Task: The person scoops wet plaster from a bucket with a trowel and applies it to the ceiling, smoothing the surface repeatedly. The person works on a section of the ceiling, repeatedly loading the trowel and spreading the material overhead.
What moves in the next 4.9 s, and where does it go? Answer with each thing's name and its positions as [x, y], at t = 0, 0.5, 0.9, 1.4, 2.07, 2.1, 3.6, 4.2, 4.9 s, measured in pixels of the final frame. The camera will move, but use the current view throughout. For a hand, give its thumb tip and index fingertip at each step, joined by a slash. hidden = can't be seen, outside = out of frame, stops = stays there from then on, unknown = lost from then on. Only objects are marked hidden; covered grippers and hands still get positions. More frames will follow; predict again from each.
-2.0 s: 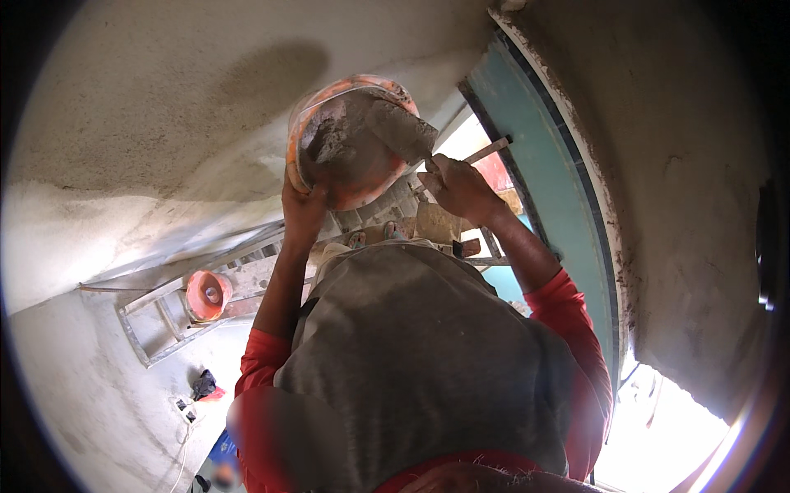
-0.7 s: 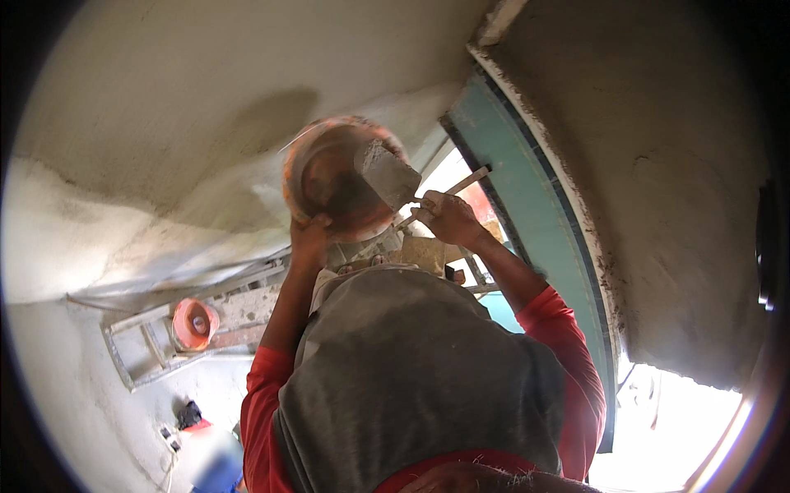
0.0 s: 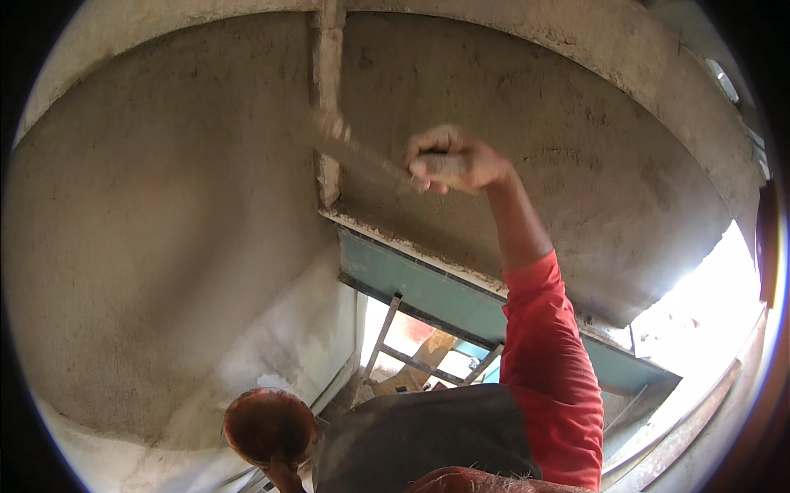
orange plaster bucket: [270, 428] [274, 426] [279, 413] [286, 413] [267, 420] [267, 421] [276, 420] [269, 424] [270, 434]
metal trowel with wooden handle: [368, 160] [399, 123] [401, 48] [442, 46] [481, 73] [474, 72] [421, 49] [386, 47] [376, 76]
left hand: [282, 450]/[273, 442] [285, 454]/[277, 447] [282, 444]/[279, 439] [287, 442]/[287, 436] [275, 449]/[274, 443] [274, 448]/[272, 443] [286, 451]/[283, 448] [277, 453]/[270, 448] [276, 462]/[269, 458]
right hand: [415, 160]/[415, 168] [413, 150]/[422, 152] [415, 73]/[427, 63] [468, 55]/[472, 55] [499, 99]/[499, 90] [494, 99]/[494, 91] [442, 52]/[438, 41] [403, 41]/[414, 35] [403, 93]/[408, 91]

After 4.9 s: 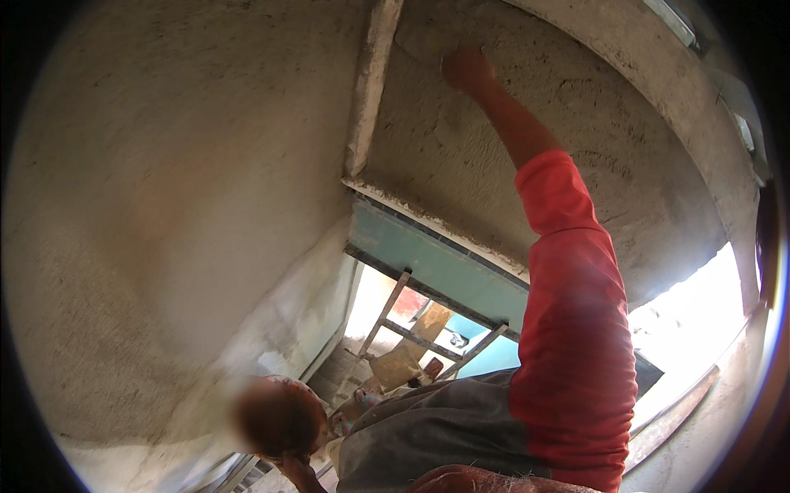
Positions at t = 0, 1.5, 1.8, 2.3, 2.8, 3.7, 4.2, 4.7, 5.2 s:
orange plaster bucket: [279, 418] [271, 414] [286, 384] [315, 337] [329, 333] [341, 337] [299, 371] [290, 412] [284, 407]
metal trowel with wooden handle: [428, 47] [540, 71] [465, 151] [359, 331] [346, 340] [334, 342] [404, 246] [389, 182] [399, 179]
left hand: [288, 448]/[279, 443] [286, 443]/[270, 432] [291, 416]/[270, 400] [305, 378]/[284, 359] [314, 375]/[300, 356] [329, 377]/[311, 358] [303, 403]/[287, 393] [298, 440]/[282, 434] [292, 441]/[284, 436]
right hand: [455, 70]/[459, 68] [537, 99]/[542, 93] [469, 214]/[468, 204] [399, 347]/[386, 330] [399, 351]/[382, 341] [367, 358]/[359, 341] [414, 268]/[418, 259] [392, 209]/[399, 210] [411, 199]/[416, 208]

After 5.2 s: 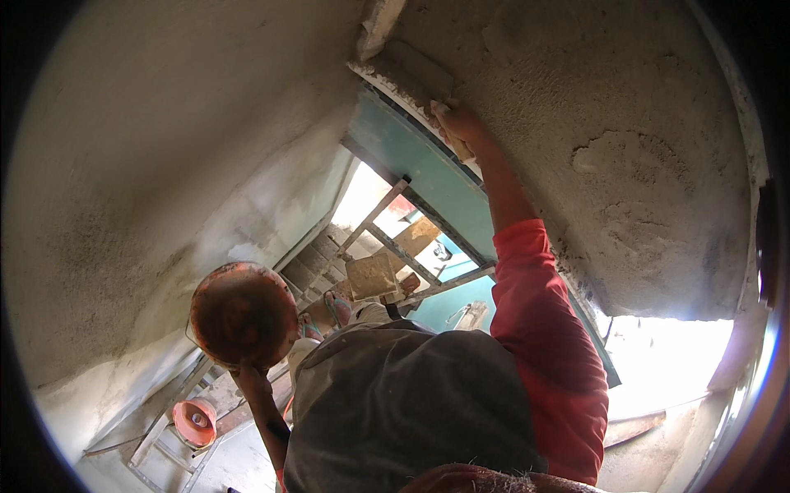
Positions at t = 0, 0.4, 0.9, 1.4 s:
metal trowel with wooden handle: [421, 76] [458, 100] [422, 67] [423, 61]
right hand: [431, 103]/[433, 114] [465, 125]/[466, 135] [422, 94]/[423, 104] [426, 94]/[427, 103]

